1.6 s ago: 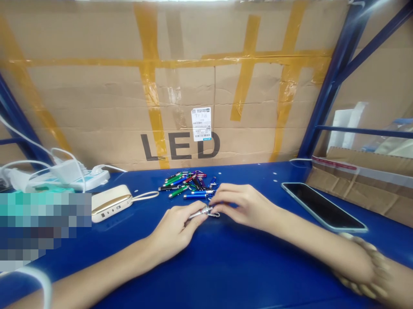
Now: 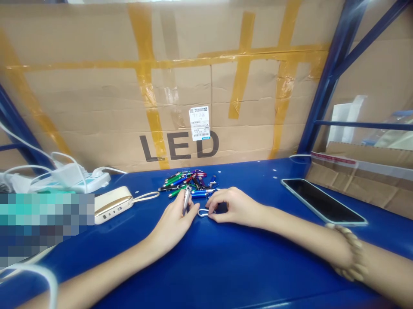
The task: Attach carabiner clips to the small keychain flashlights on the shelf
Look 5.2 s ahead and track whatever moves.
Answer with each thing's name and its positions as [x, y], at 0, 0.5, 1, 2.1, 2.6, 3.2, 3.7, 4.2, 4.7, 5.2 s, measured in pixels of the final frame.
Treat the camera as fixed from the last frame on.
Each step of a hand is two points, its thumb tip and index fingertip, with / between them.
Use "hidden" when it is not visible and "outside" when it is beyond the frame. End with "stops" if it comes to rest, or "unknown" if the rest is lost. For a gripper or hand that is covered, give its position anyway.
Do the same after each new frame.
silver keychain flashlight: [187, 201] [190, 201] [185, 199] [185, 207] [190, 212] [200, 209] [262, 198] stops
silver carabiner clip: [205, 213] [205, 213] [204, 211] [203, 201] [200, 201] [212, 191] hidden hidden hidden hidden
pile of colorful keychain flashlights: [189, 182] [189, 182] [189, 182] [189, 182] [189, 182] [189, 182] [203, 185] [224, 179] [243, 173] [234, 174]
left hand: [200, 201]/[192, 206] [201, 204]/[195, 208] [203, 202]/[193, 207] [201, 205]/[191, 212] [199, 218]/[186, 219] [204, 205]/[200, 212] [197, 180]/[186, 169] [223, 172]/[218, 170] [230, 162]/[225, 160] [177, 175]/[173, 169]
right hand: [212, 216]/[209, 217] [209, 213]/[207, 214] [208, 214]/[207, 210] [208, 203]/[211, 210] [206, 204]/[205, 208] [218, 189]/[213, 188] [214, 209]/[208, 178] [223, 194]/[223, 176] [252, 173]/[249, 170] [257, 170]/[275, 162]

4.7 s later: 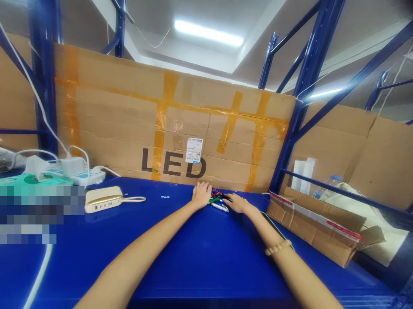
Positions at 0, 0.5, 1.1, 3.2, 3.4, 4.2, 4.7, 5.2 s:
silver keychain flashlight: [220, 207] [220, 207] [220, 207] [220, 207] [220, 207] [208, 209] [204, 206] [194, 199]
silver carabiner clip: hidden hidden hidden hidden hidden hidden [209, 193] [198, 180]
pile of colorful keychain flashlights: [219, 197] [212, 197] [221, 198] [242, 230] stops
left hand: [210, 185]/[207, 183] [166, 186]/[163, 181] [174, 194]/[174, 182] [177, 195]/[180, 197] [176, 195]/[179, 197] [177, 194]/[179, 197] [177, 195]/[180, 198] [198, 200]/[197, 200]
right hand: [225, 198]/[224, 195] [230, 196]/[245, 194] [196, 198]/[208, 192] unknown

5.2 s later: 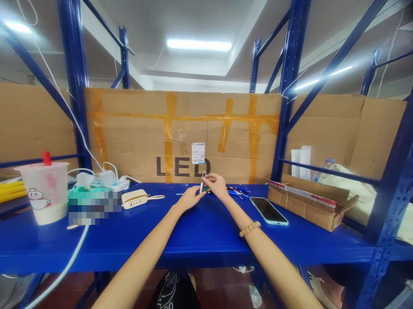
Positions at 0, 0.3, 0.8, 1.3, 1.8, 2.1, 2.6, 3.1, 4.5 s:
silver carabiner clip: [205, 176] [206, 177] [204, 179] [202, 184] [200, 187] [200, 189] [200, 188] [200, 185] [202, 182]
left hand: [206, 191]/[205, 192] [197, 188]/[197, 191] [195, 186]/[195, 189] unknown
right hand: [202, 178]/[203, 179] [204, 178]/[205, 181] [206, 178]/[205, 182] [199, 183]/[199, 189] [197, 190]/[195, 191] [196, 192]/[196, 197] [199, 191]/[200, 197] [201, 186]/[203, 195] [202, 182]/[204, 190]

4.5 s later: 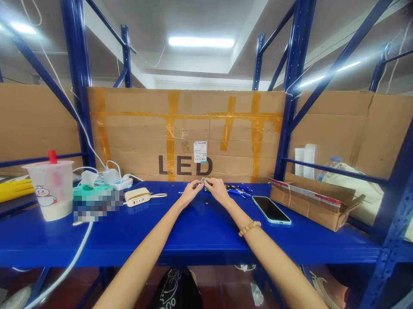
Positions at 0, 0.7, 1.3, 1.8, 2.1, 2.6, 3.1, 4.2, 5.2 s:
silver keychain flashlight: [198, 184] [198, 183] [198, 184] [197, 186] [192, 183] [188, 192] [187, 194] [197, 196] [199, 194]
silver carabiner clip: [204, 180] [203, 180] [203, 181] [205, 181] [205, 193] [200, 195] hidden hidden hidden
left hand: [204, 183]/[204, 185] [200, 181]/[201, 187] [201, 181]/[200, 189] [201, 187]/[202, 189] [196, 183]/[197, 184] [191, 192]/[191, 193] [190, 194]/[191, 194] [190, 193]/[196, 193] [190, 188]/[189, 187]
right hand: [204, 181]/[206, 188] [202, 180]/[199, 184] [200, 180]/[200, 186] [202, 181]/[204, 189] [203, 192]/[203, 197] [200, 204]/[203, 203] [198, 198]/[193, 195] [200, 193]/[199, 193] [211, 190]/[207, 188]

